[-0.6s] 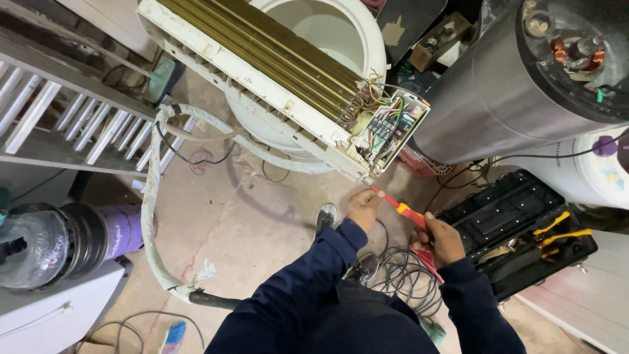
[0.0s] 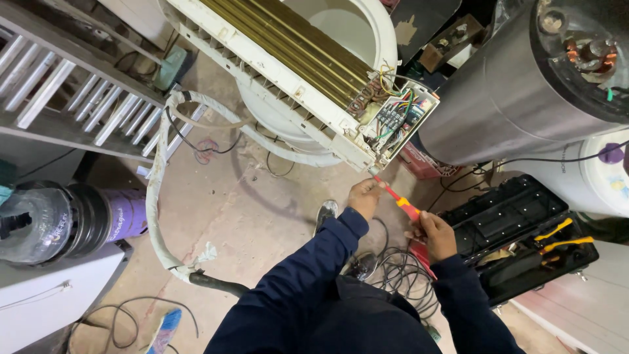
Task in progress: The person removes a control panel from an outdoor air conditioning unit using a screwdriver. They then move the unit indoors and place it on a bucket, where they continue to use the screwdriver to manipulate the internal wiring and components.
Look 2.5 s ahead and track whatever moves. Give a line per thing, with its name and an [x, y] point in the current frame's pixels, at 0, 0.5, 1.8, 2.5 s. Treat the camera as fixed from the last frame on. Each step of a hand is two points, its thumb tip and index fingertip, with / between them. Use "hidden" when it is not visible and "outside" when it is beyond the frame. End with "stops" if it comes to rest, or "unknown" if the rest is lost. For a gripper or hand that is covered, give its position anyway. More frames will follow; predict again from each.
left hand: [384, 184]/[386, 190] [382, 183]/[380, 192] [377, 179]/[384, 181] [371, 175]/[378, 177]
right hand: [424, 214]/[414, 223] [429, 219]/[428, 215] [431, 218]/[417, 215] [422, 224]/[416, 217]

